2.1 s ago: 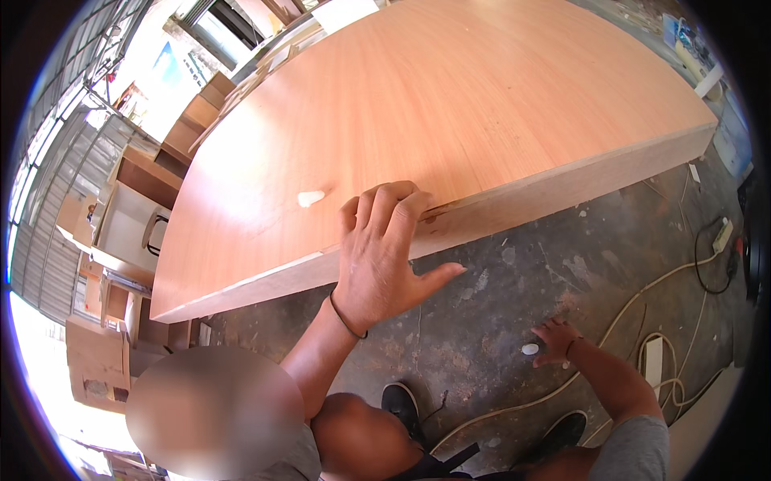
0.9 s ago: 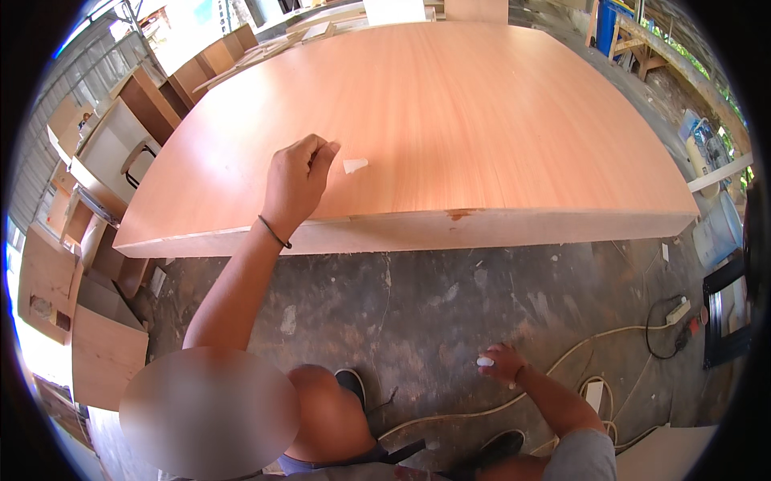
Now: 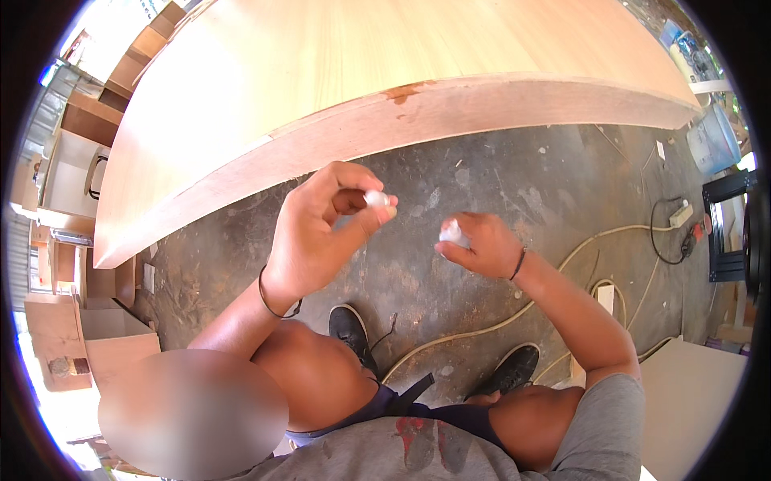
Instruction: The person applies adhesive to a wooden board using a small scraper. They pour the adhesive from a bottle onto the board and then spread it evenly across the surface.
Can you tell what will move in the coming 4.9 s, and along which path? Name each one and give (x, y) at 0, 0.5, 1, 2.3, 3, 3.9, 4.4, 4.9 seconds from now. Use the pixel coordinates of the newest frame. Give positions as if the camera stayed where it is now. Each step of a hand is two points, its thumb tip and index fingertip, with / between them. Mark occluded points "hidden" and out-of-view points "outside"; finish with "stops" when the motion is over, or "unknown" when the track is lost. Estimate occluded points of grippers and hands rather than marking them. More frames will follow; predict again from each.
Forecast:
small white glue bottle: (454, 236) (437, 241) (439, 229) (450, 276) (430, 397) (269, 365) (206, 339) (126, 331)
small white bottle cap: (378, 201) (420, 210) (411, 228) hidden hidden hidden hidden hidden
left hand: (384, 210)/(381, 190) (400, 194)/(405, 196) (391, 230)/(388, 229) (436, 266)/(424, 288) (414, 394)/(412, 413) outside (165, 476)/(171, 476) (110, 409)/(125, 421)
right hand: (440, 248)/(447, 234) (420, 260)/(441, 242) (418, 241)/(443, 215) (434, 297)/(441, 265) (425, 413)/(419, 382) (490, 363)/(495, 342) (210, 369)/(218, 351) (129, 337)/(132, 330)

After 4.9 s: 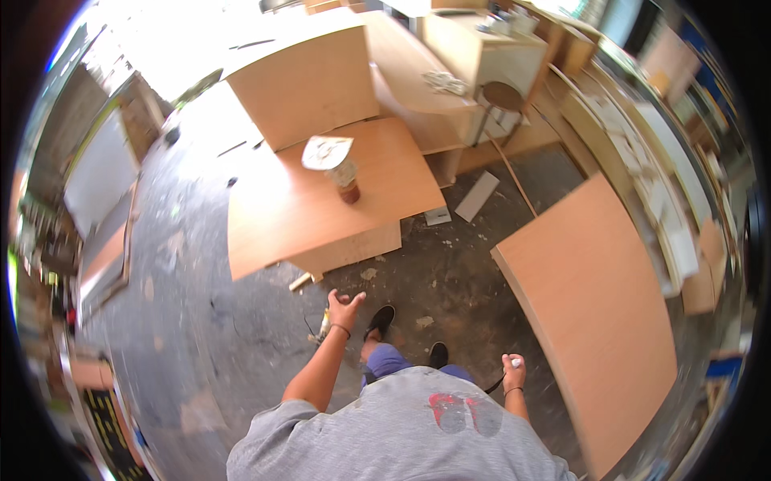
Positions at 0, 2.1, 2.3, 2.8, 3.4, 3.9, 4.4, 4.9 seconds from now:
small white glue bottle: (516, 363) outside outside outside outside outside hidden hidden
large crusted adhesive bottle: (345, 179) (530, 402) (556, 428) (605, 477) outside outside (644, 480) (663, 468)
glue-stained white scraper: (326, 152) (573, 430) (602, 450) outside hidden hidden hidden hidden
left hand: (364, 294)/(334, 290) (504, 376)/(520, 358) (533, 405)/(548, 391) (581, 459)/(595, 453) (610, 478)/(616, 473) (622, 478)/(630, 471) (635, 470)/(643, 461) (663, 458)/(670, 445)
right hand: (503, 354)/(507, 355) (482, 469)/(489, 475) outside outside outside outside outside unknown

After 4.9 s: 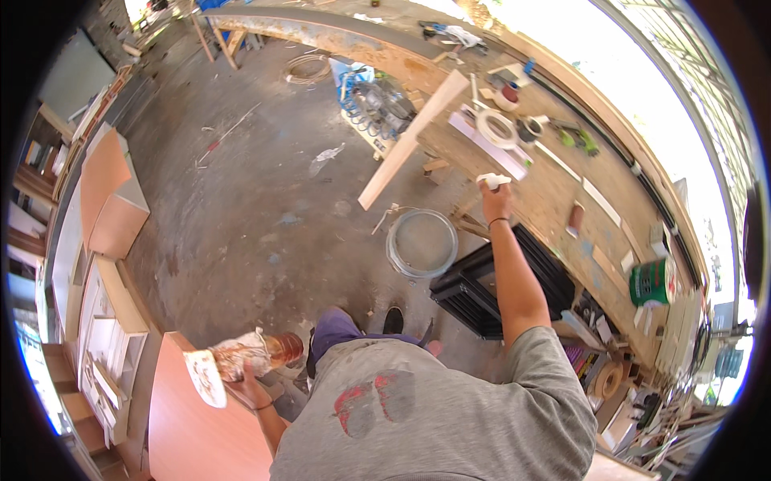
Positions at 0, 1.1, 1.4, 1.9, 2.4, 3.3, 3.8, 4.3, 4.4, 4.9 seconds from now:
small white glue bottle: (489, 180) (506, 170) stops
small white bottle cap: (504, 180) (510, 164) stops
large crusted adhesive bottle: (255, 355) (252, 72) (286, 44) (311, 27) outside (309, 1) outside outside stops
glue-stained white scraper: (205, 376) (221, 58) (262, 29) (322, 1) (392, 10) (490, 73) (513, 71) (471, 36) (467, 29) (390, 32)
left hand: (245, 357)/(218, 353) (247, 69)/(231, 66) (283, 41)/(270, 37) (307, 34)/(315, 20) outside outside outside outside stops
right hand: (486, 181)/(495, 184) (402, 208)/(408, 213) (336, 30)/(348, 20) (323, 7)/(329, 1) (389, 11)/(399, 13) (492, 71)/(493, 81) (513, 73)/(515, 77) (475, 36)/(478, 42) (470, 30)/(473, 35) (405, 27)/(399, 33)

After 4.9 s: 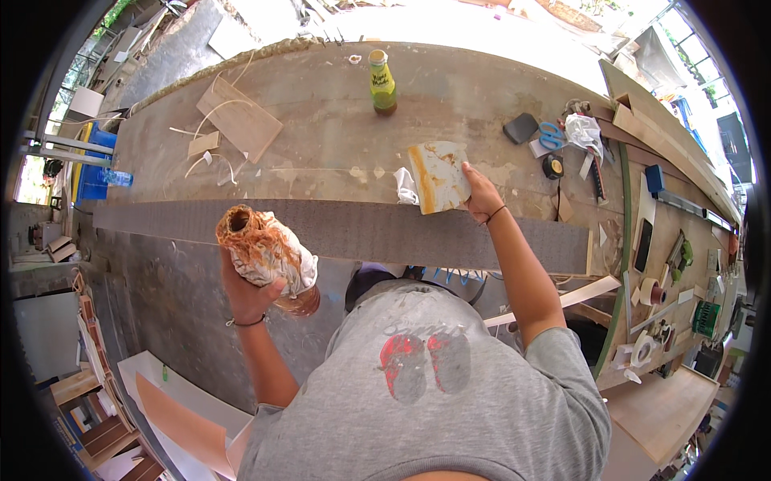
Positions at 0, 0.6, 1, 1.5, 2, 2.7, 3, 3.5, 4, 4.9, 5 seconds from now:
large crusted adhesive bottle: (270, 256) (310, 232) (410, 228) (423, 224) (424, 221) (491, 217) (434, 214) (355, 217) (324, 171) (280, 125) (279, 126)
glue-stained white scraper: (440, 177) (546, 107) (602, 274) (583, 334) (582, 344) (579, 351) (579, 344) (466, 254) (428, 250) (420, 230) (417, 218)
crumpled white rag: (406, 186) (493, 108) (507, 110) stops
left hand: (282, 279)/(238, 224) (317, 254)/(297, 186) (420, 247)/(432, 196) (433, 247)/(441, 200) (427, 243)/(436, 197) (485, 239)/(503, 196) (427, 236)/(445, 190) (342, 244)/(361, 180) (323, 209)/(327, 131) (299, 139)/(263, 105) (297, 140)/(261, 106)
right hand: (467, 162)/(451, 166) (562, 132)/(554, 116) (597, 298)/(609, 278) (576, 351)/(588, 340) (574, 361)/(588, 349) (570, 369)/(585, 357) (570, 364)/(586, 349) (472, 274)/(474, 243) (439, 282)/(435, 254) (431, 255)/(426, 234) (427, 243)/(422, 224)

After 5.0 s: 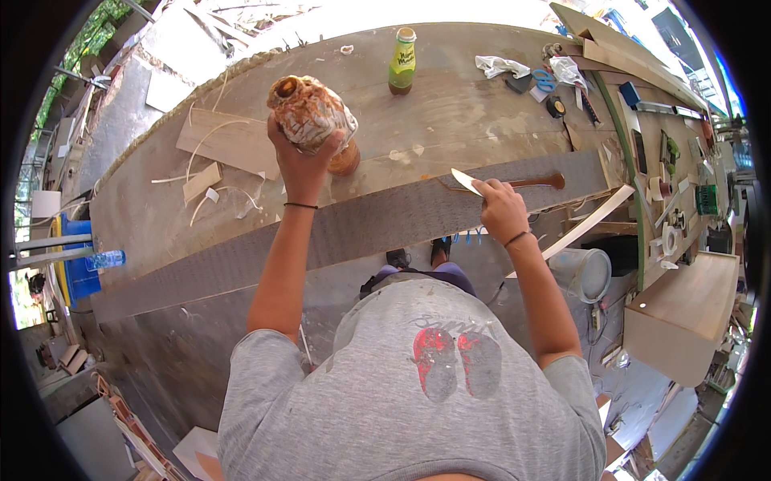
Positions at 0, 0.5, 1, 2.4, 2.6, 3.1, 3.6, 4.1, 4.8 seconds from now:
glue-stained white scraper: (467, 182) (448, 204) (463, 234) (462, 147) (464, 132) (450, 137) (445, 157) (434, 140) (594, 184)
left hand: (341, 133)/(279, 110) (397, 216)/(363, 183) (405, 225)/(382, 191) unknown
right hand: (485, 201)/(474, 186) (463, 216)/(447, 203) (469, 256)/(454, 238) (473, 152)/(456, 141) (473, 134)/(468, 106) (469, 129)/(464, 121) (454, 144)/(450, 140) (453, 137)/(451, 132) (601, 202)/(609, 195)

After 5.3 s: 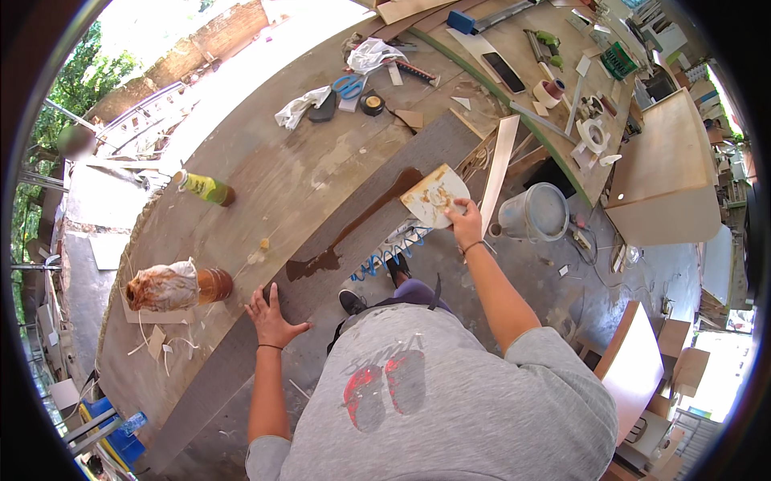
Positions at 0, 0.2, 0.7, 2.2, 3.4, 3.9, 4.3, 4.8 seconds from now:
glue-stained white scraper: (435, 196) (467, 192) (479, 157) (470, 189) (434, 148) (433, 141) (435, 138) (441, 134)
left hand: (308, 327)/(272, 283) (311, 327)/(273, 282) (315, 326)/(275, 281) (391, 243)/(362, 189) stops
right hand: (447, 210)/(454, 201) (481, 202)/(484, 193) (503, 173)/(507, 159) (524, 169)/(469, 158) (426, 174)/(426, 148) (426, 169)/(425, 144) (429, 166)/(428, 141) (440, 164)/(435, 142)

